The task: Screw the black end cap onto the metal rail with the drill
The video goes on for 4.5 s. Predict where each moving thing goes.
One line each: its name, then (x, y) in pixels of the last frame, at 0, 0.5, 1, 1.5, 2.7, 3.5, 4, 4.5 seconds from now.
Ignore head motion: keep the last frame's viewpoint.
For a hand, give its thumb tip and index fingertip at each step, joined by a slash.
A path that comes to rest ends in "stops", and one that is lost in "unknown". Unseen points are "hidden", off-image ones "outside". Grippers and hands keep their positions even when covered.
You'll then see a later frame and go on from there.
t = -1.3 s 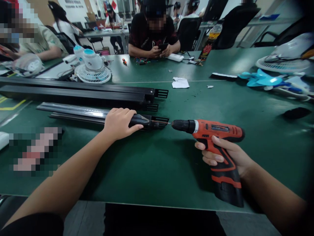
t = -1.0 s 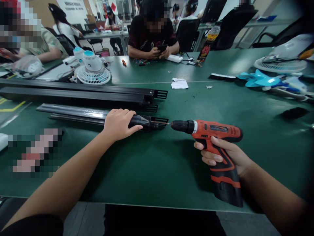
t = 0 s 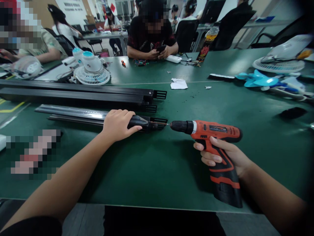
left hand: (142, 126)/(134, 117) (142, 125)/(134, 117) (142, 125)/(134, 117) (142, 125)/(134, 116) (140, 126)/(133, 113) (136, 123)/(130, 108) (136, 122)/(128, 118) (137, 122)/(128, 118)

